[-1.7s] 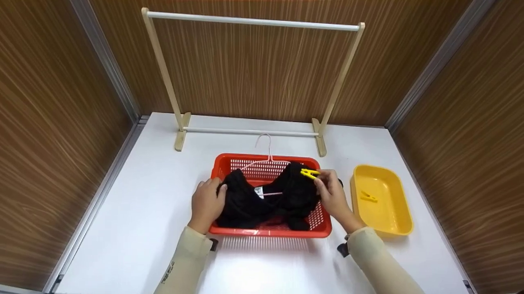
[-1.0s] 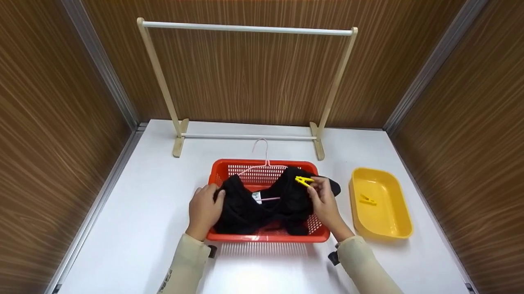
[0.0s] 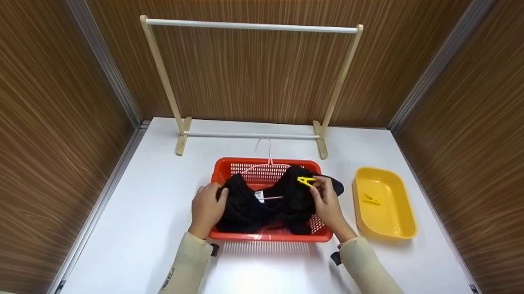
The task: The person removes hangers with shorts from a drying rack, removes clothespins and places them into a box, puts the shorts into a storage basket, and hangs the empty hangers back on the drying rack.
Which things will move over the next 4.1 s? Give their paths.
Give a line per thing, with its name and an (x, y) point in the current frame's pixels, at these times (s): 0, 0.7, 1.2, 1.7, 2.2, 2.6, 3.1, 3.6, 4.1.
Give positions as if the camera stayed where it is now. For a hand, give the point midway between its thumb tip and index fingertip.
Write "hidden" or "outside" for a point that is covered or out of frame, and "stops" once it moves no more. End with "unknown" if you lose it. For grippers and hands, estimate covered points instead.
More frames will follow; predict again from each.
yellow clothespin: (306, 181) (309, 179) (336, 176) (388, 183) (383, 195) (378, 205) (382, 212) stops
right hand: (317, 181) (317, 181) (345, 176) (388, 178) (389, 190) (390, 194) (350, 173) (312, 174) (314, 179)

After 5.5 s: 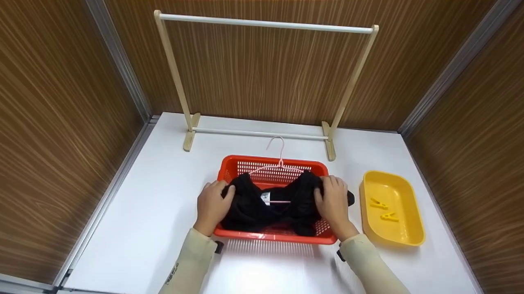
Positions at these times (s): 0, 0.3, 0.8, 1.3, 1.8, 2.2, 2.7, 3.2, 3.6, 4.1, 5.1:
black shorts: (273, 209) (273, 209) (274, 209) (274, 209) (273, 208) (273, 207) (272, 202) (270, 201) (272, 200) (274, 197) (275, 196)
pink wire hanger: (280, 176) (280, 176) (280, 176) (279, 176) (282, 175) (283, 175) (275, 171) (266, 170) (261, 168) (256, 166) (250, 167)
left hand: (235, 187) (236, 187) (235, 187) (236, 185) (241, 183) (242, 184) (235, 183) (224, 182) (218, 183) (214, 184) (210, 186)
right hand: (322, 181) (321, 181) (323, 181) (324, 180) (326, 179) (326, 178) (323, 169) (325, 169) (336, 168) (344, 170) (355, 171)

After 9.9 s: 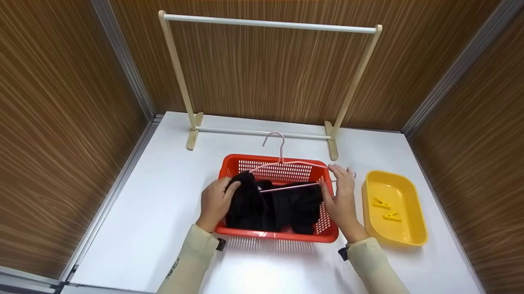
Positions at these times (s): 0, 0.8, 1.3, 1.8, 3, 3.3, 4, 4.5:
pink wire hanger: (282, 171) (286, 180) (286, 179) (284, 180) (286, 181) (289, 180) (296, 180) (295, 180)
right hand: (329, 172) (324, 180) (323, 181) (323, 181) (321, 180) (325, 179) (331, 177) (333, 177)

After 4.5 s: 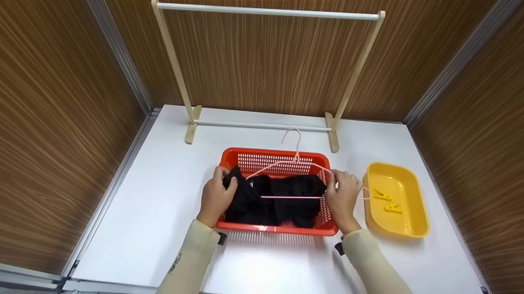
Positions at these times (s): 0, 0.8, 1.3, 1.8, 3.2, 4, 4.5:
pink wire hanger: (296, 173) (300, 173) (304, 171) (307, 171) (300, 164) (304, 161) hidden
left hand: (238, 173) (245, 177) (241, 175) (240, 173) (245, 182) (244, 181) unknown
right hand: (334, 170) (339, 170) (343, 170) (347, 170) (338, 169) (339, 169) unknown

